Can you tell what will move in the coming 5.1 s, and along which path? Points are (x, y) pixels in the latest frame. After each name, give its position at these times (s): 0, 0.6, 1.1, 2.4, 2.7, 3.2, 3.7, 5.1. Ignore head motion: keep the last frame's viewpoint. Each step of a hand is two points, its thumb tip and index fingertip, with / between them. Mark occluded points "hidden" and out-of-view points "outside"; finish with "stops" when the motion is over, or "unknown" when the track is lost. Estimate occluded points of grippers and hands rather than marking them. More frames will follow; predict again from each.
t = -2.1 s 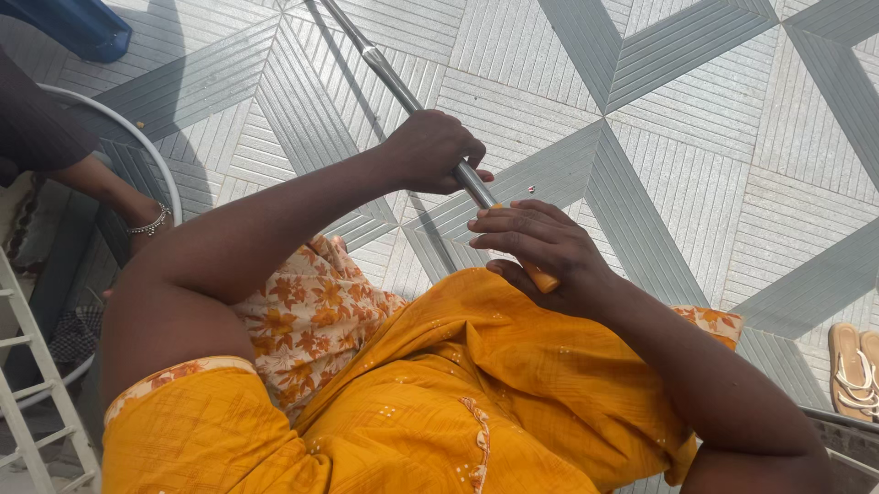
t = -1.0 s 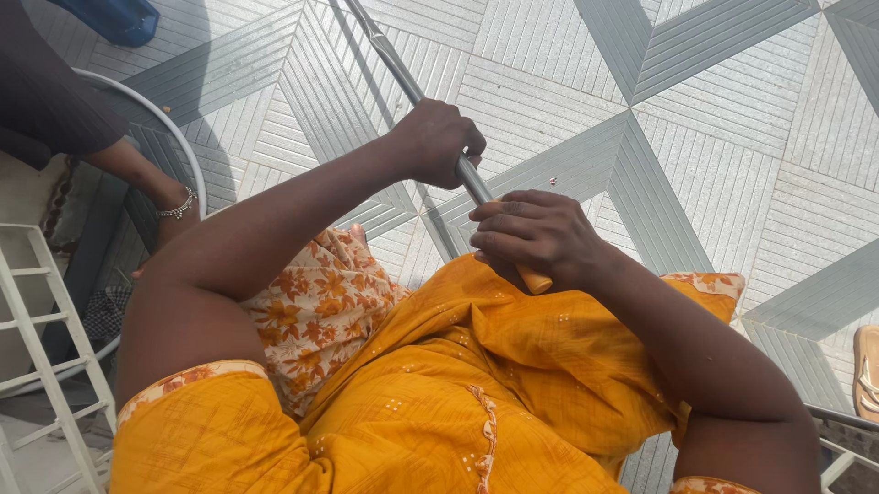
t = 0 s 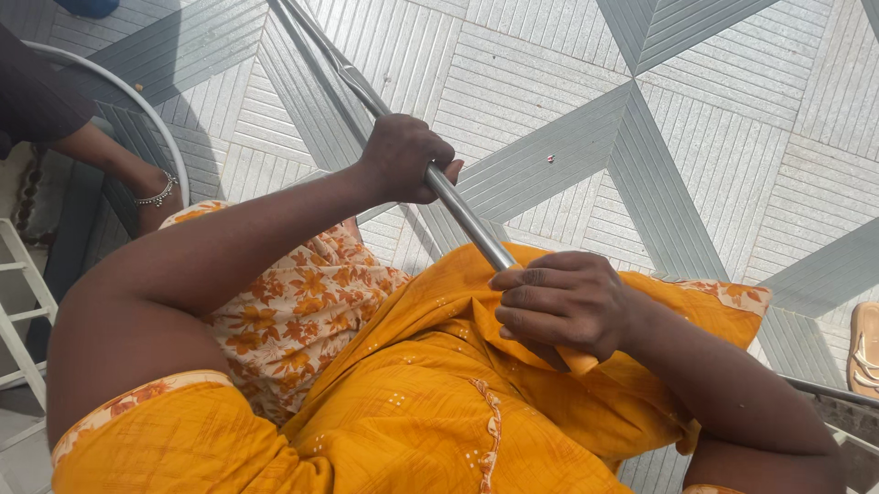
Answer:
long-handled floor scrub brush: (360, 86) (421, 82) (394, 85) (592, 91) (652, 148) (599, 63) (504, 199) (439, 63)
left hand: (458, 167)/(428, 179) (484, 173)/(455, 179) (475, 163)/(449, 172) (586, 198)/(554, 192) (607, 244)/(589, 224) (640, 159)/(636, 135) (604, 378)/(586, 342) (563, 195)/(519, 176)
right hand: (503, 334)/(506, 313) (488, 351)/(496, 333) (492, 336)/(499, 322) (508, 373)/(511, 343) (472, 412)/(495, 351) (692, 384)/(686, 352) outside (627, 453)/(635, 398)

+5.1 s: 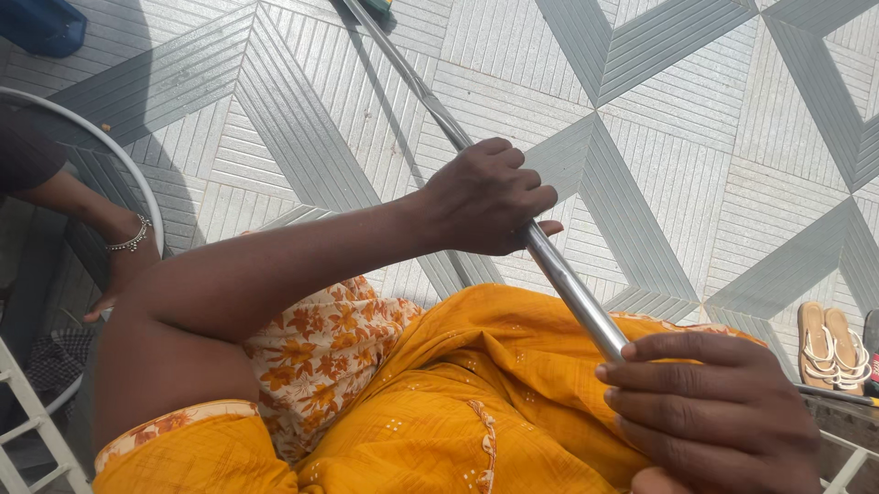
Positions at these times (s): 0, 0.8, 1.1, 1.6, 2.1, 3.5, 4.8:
long-handled floor scrub brush: (439, 114) (496, 82) (497, 92) (454, 86) (478, 93) (476, 99) (475, 102)
left hand: (555, 229)/(512, 212) (523, 172)/(510, 163) (504, 190)/(499, 183) (456, 190)/(462, 170) (475, 199)/(480, 172) (469, 202)/(478, 177) (472, 205)/(478, 182)
right hand: (647, 477)/(645, 422) (474, 310)/(502, 307) (468, 339)/(499, 328) (475, 327)/(472, 313) (487, 325)/(479, 313) stops

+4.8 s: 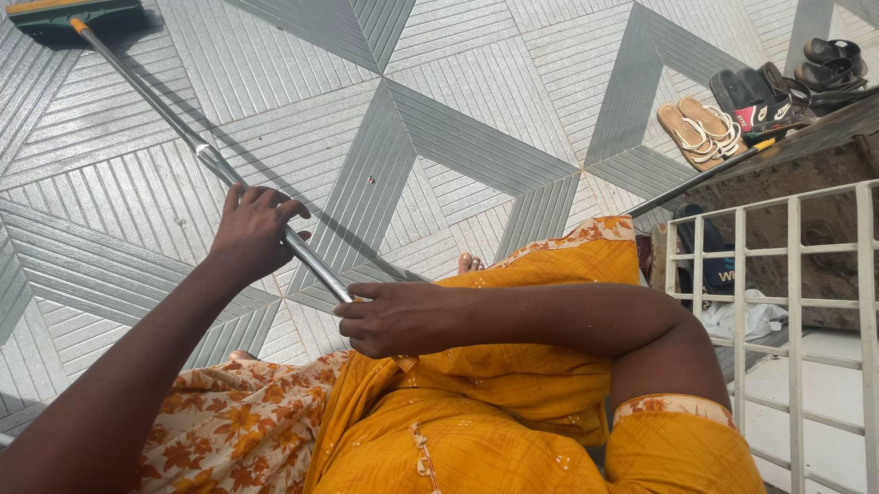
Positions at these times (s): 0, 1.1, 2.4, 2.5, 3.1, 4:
long-handled floor scrub brush: (217, 163) (249, 142) (262, 214) (208, 149) (264, 278) (192, 244)
left hand: (308, 241)/(301, 217) (327, 212)/(285, 161) (408, 228)/(382, 239) (325, 169)/(308, 174) (433, 298)/(398, 300) (318, 254)/(294, 259)
right hand: (376, 336)/(365, 331) (381, 351)/(387, 337) (550, 481)/(532, 448) (380, 351)/(362, 331) (654, 489)/(620, 422) (415, 398)/(406, 377)

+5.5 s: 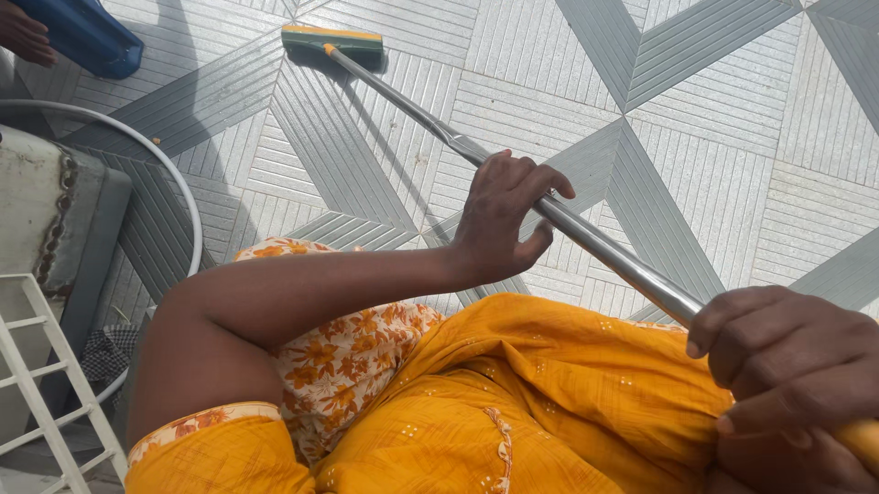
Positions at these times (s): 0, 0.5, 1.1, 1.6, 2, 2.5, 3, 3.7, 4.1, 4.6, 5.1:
long-handled floor scrub brush: (470, 150) (497, 84) (444, 172) (514, 119) (514, 211) (502, 124) (462, 56) (449, 75) (465, 132) (488, 183) (486, 122)
left hand: (542, 220)/(555, 192) (535, 144)/(550, 114) (528, 238)/(515, 225) (577, 159)/(557, 162) (601, 345)/(615, 324) (642, 318)/(617, 278) (550, 186)/(544, 172) (539, 209)/(531, 192) (565, 290)/(546, 268) (561, 374)/(557, 353) (561, 286)/(536, 255)
right hand: (731, 409)/(713, 406) (632, 283)/(614, 285) (804, 426)/(744, 418) (668, 381)/(638, 359) outside/(662, 485) (666, 463)/(667, 453) (557, 259)/(551, 241) (542, 271)/(553, 211) (570, 349)/(550, 326) (534, 438)/(518, 426) (558, 378)/(542, 364)

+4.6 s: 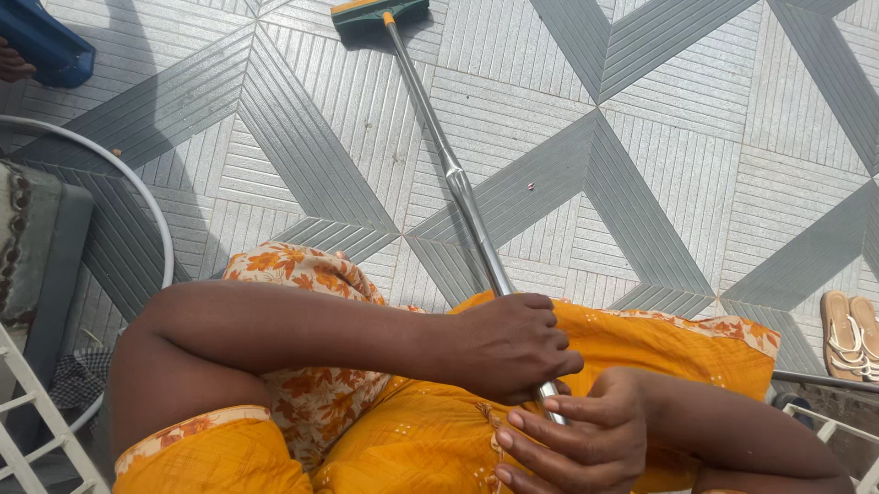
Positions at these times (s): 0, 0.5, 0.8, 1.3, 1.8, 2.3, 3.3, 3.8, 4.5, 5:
long-handled floor scrub brush: (461, 189) (456, 129) (460, 130) (490, 165) (487, 159) (474, 104) (463, 148) (477, 223) (443, 201) (459, 163)
left hand: (546, 374)/(542, 353) (541, 286)/(515, 256) (537, 271)/(531, 253) (553, 331)/(536, 310) (557, 316)/(524, 298) (537, 248)/(536, 233) (577, 292)/(571, 271) (563, 382)/(544, 345) (549, 325)/(531, 298) (561, 270)/(543, 253)
right hand: (523, 446)/(507, 436) (543, 383)/(527, 370) (535, 314)/(524, 294) (548, 374)/(531, 348) (558, 418)/(531, 393) (536, 306)/(526, 289) (595, 363)/(607, 363) (598, 481)/(592, 456) (601, 442)/(601, 423) (591, 387)/(578, 359)

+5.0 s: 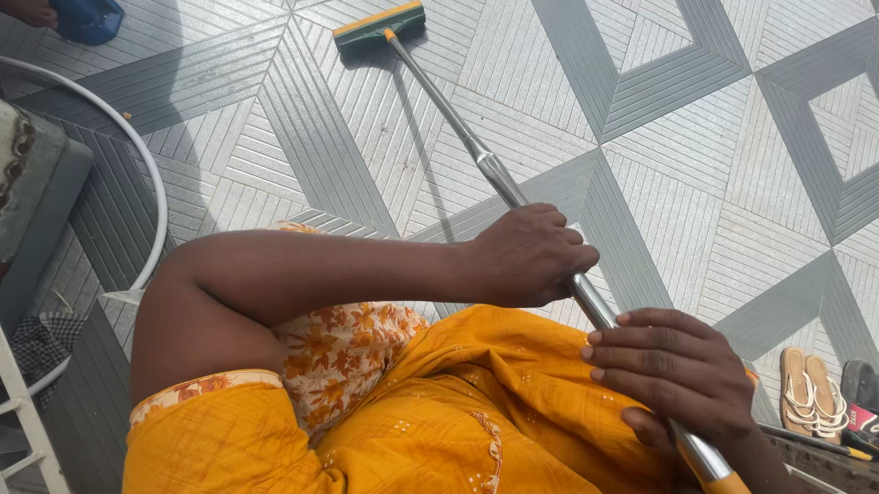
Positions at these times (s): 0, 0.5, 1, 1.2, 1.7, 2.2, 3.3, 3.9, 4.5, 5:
long-handled floor scrub brush: (494, 172) (470, 121) (507, 111) (531, 162) (521, 127) (534, 116) (556, 241) (537, 268) (534, 269) (507, 162)
left hand: (572, 288)/(557, 269) (505, 218)/(502, 195) (546, 226)/(553, 201) (580, 284)/(583, 263) (557, 230)/(551, 218) (583, 211)/(580, 188) (606, 343)/(598, 321) (597, 368)/(599, 347) (591, 351)/(593, 341) (552, 219)/(546, 214)
right hand: (606, 397)/(594, 369) (511, 311)/(501, 265) (518, 253)/(516, 231) (559, 340)/(573, 329) (529, 275)/(541, 266) (580, 248)/(583, 252) (625, 444)/(610, 406) (661, 467)/(650, 434) (650, 446)/(642, 426) (557, 291)/(566, 289)

